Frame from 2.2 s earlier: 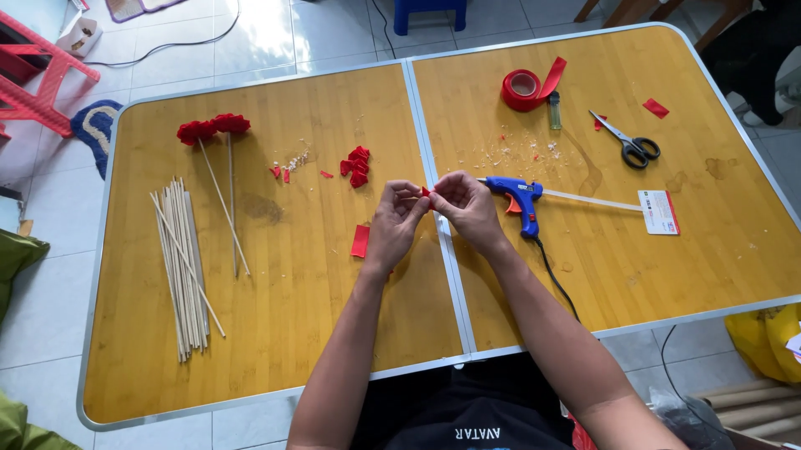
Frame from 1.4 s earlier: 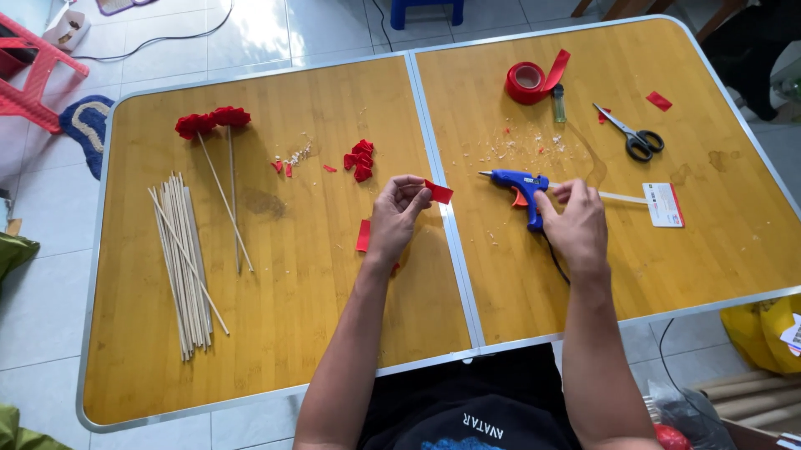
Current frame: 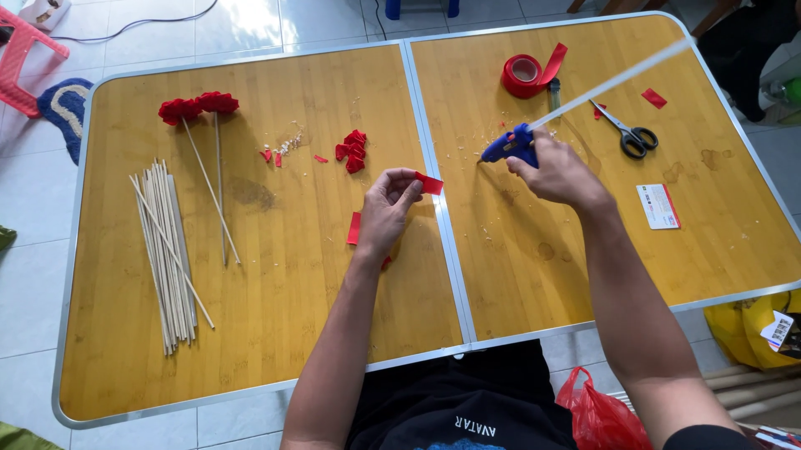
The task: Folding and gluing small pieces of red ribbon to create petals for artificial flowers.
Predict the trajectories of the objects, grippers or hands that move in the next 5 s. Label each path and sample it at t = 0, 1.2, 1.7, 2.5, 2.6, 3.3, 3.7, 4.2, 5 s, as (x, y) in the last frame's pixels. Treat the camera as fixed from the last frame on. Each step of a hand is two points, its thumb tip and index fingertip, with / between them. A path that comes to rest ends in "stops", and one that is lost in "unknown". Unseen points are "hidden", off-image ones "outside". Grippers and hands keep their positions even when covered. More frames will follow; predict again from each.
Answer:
blue hot glue gun: (514, 144) (490, 157) (489, 160) (489, 161) (489, 161) (489, 159) (494, 144) (476, 155) (476, 156)
small red ribbon piece: (429, 184) (423, 177) (430, 180) (432, 180) (432, 180) (430, 178) (434, 182) (447, 194) (451, 199)
left hand: (420, 183)/(415, 173) (413, 177)/(407, 167) (421, 179)/(415, 166) (423, 181)/(418, 166) (422, 180)/(417, 166) (423, 181)/(419, 168) (423, 180)/(419, 167) (442, 193)/(436, 179) (448, 194)/(440, 178)
right hand: (512, 161)/(526, 141) (488, 166)/(484, 147) (489, 168)/(481, 152) (488, 170)/(481, 156) (488, 171)/(481, 157) (487, 169)/(482, 155) (477, 174)/(497, 133) (447, 200)/(472, 141) (450, 196)/(475, 142)

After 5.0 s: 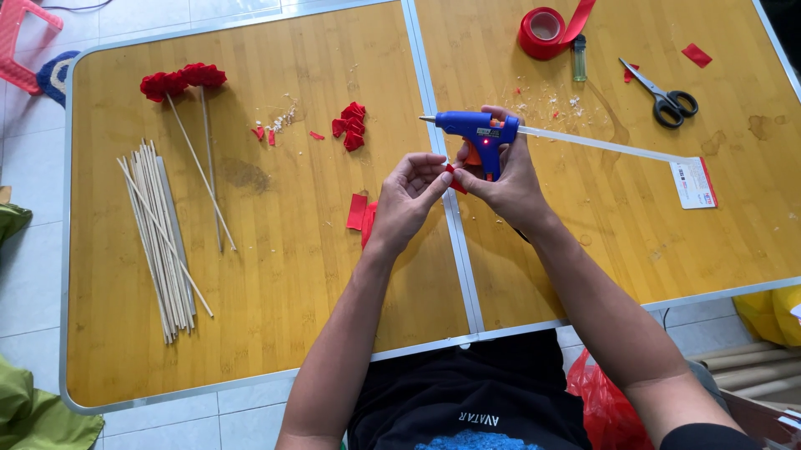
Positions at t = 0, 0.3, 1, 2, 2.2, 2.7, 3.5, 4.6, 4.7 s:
blue hot glue gun: (483, 131) (482, 132) (500, 119) (481, 139) (483, 139) (483, 138) (500, 129) (489, 136) (489, 136)
small red ribbon piece: (456, 180) (454, 181) (431, 165) (417, 158) (418, 157) (420, 156) (427, 157) (454, 186) (456, 185)
left hand: (452, 175)/(444, 156) (448, 173)/(443, 157) (420, 157)/(404, 153) (404, 151)/(390, 149) (404, 150)/(392, 151) (405, 149)/(396, 149) (410, 152)/(402, 148) (450, 176)/(446, 167) (455, 181)/(449, 168)
right hand: (455, 177)/(483, 114) (452, 178)/(480, 113) (486, 164)/(507, 98) (475, 160)/(475, 123) (475, 158)/(475, 125) (476, 157)/(475, 124) (487, 138)/(498, 129) (456, 169)/(456, 169) (456, 165)/(458, 167)

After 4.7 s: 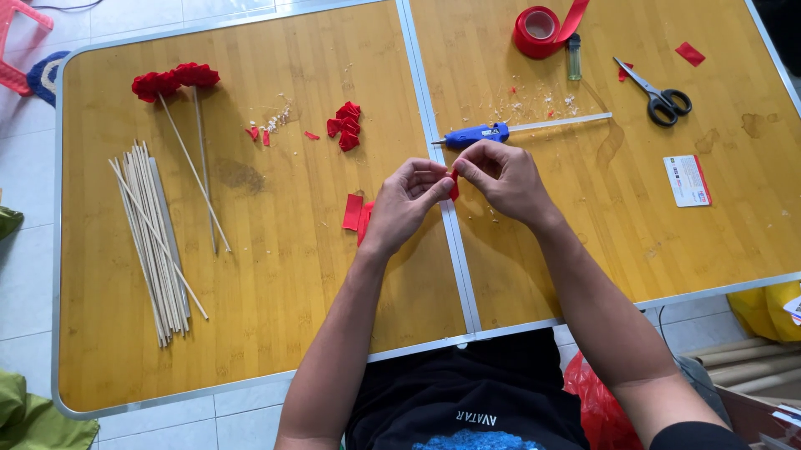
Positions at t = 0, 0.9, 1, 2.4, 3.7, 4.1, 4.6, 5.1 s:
small red ribbon piece: (453, 185) (453, 187) (451, 186) (438, 181) (422, 167) (427, 171) (440, 167) (455, 159)
left hand: (452, 181)/(446, 168) (448, 180)/(446, 166) (447, 178)/(445, 164) (434, 169)/(428, 160) (426, 165)/(409, 168) (432, 173)/(418, 182) (434, 166)/(426, 148) (419, 162)/(423, 159)
right hand: (454, 165)/(455, 167) (454, 165)/(454, 168) (454, 163)/(452, 164) (451, 167)/(438, 166) (444, 165)/(444, 153) (436, 173)/(437, 166) (450, 163)/(451, 159) (470, 151)/(475, 144)

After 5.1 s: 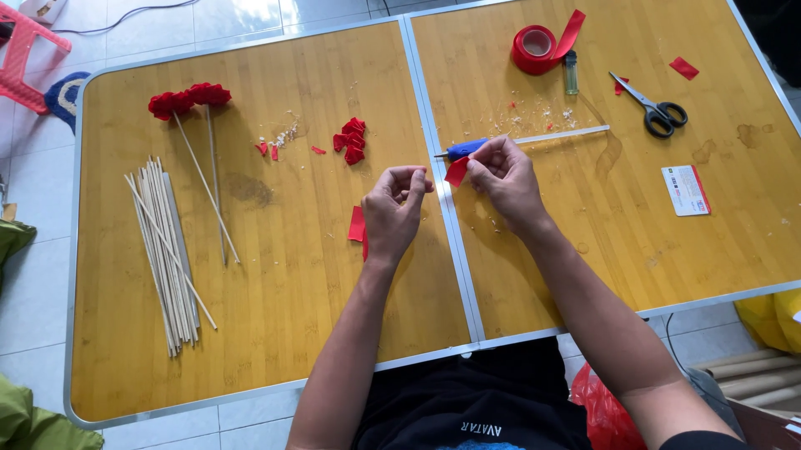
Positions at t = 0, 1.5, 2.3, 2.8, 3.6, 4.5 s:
small red ribbon piece: (457, 171) (426, 173) (439, 177) (442, 177) (436, 173) (436, 172)
left hand: (422, 174)/(425, 172) (419, 172)/(406, 161) (437, 179)/(430, 164) (443, 183)/(433, 168) (440, 177)/(423, 163) (440, 178)/(426, 166)
right hand: (470, 164)/(475, 157) (437, 195)/(434, 178) (445, 183)/(446, 173) (445, 186)/(449, 178) (443, 181)/(443, 170) (449, 174)/(446, 172)

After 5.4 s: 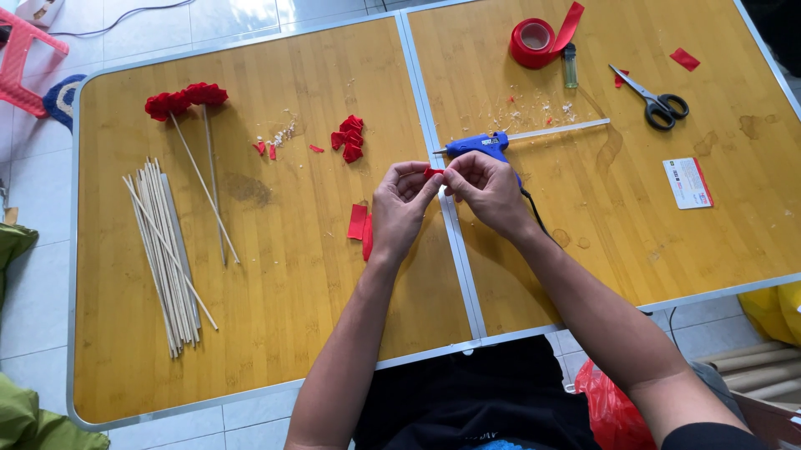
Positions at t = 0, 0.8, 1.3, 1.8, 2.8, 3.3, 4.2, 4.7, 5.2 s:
blue hot glue gun: (487, 146) (490, 147) (500, 118) (499, 129) (489, 137) (523, 110) (484, 134) (491, 130) (491, 131)
small red ribbon piece: (434, 174) (420, 164) (416, 163) (421, 164) (418, 164) (417, 161) (432, 176) (444, 174) (444, 174)
left hand: (441, 177)/(427, 163) (422, 168)/(407, 159) (418, 168)/(402, 159) (424, 169)/(407, 158) (426, 170)/(408, 161) (420, 167)/(404, 157) (438, 177)/(418, 168) (447, 178)/(428, 163) (452, 181)/(433, 161)
right hand: (445, 173)/(446, 174) (490, 165)/(519, 152) (508, 134)/(512, 124) (504, 151)/(511, 121) (494, 161)/(504, 127) (520, 134)/(537, 109) (449, 187)/(489, 119) (458, 173)/(499, 115) (457, 172)/(498, 115)

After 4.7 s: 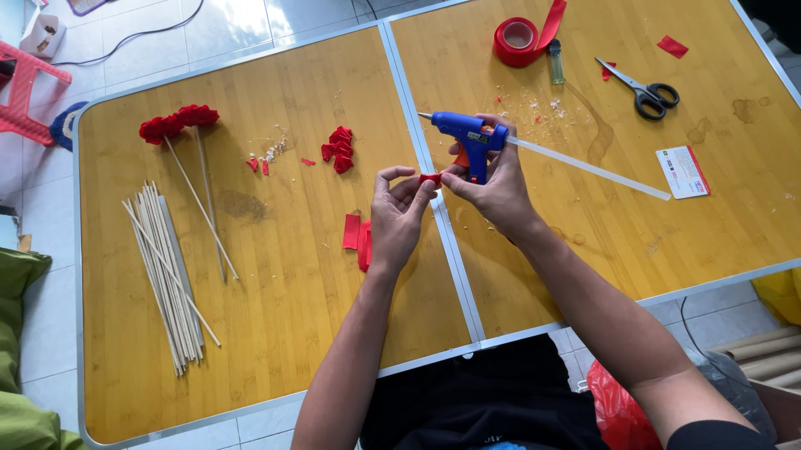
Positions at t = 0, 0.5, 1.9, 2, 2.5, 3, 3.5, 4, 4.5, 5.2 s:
blue hot glue gun: (474, 134) (475, 134) (467, 150) (466, 150) (468, 150) (467, 150) (489, 138) (475, 142) stops
small red ribbon piece: (431, 180) (431, 180) (391, 164) (394, 165) (396, 165) (395, 166) (396, 162) (420, 178) (429, 191) (427, 188)
left hand: (433, 184)/(415, 170) (439, 187)/(420, 168) (398, 171)/(377, 162) (403, 171)/(381, 163) (407, 173)/(384, 162) (408, 172)/(385, 162) (401, 172)/(380, 160) (419, 188)/(408, 164) (428, 200)/(419, 172) (432, 194)/(413, 183)
right hand: (445, 178)/(482, 118) (444, 177)/(481, 118) (460, 161)/(462, 145) (460, 161)/(463, 145) (460, 162)/(464, 148) (458, 162)/(463, 149) (470, 140)/(488, 157) (465, 160)/(465, 140) (444, 194)/(435, 189) (443, 194)/(437, 187)

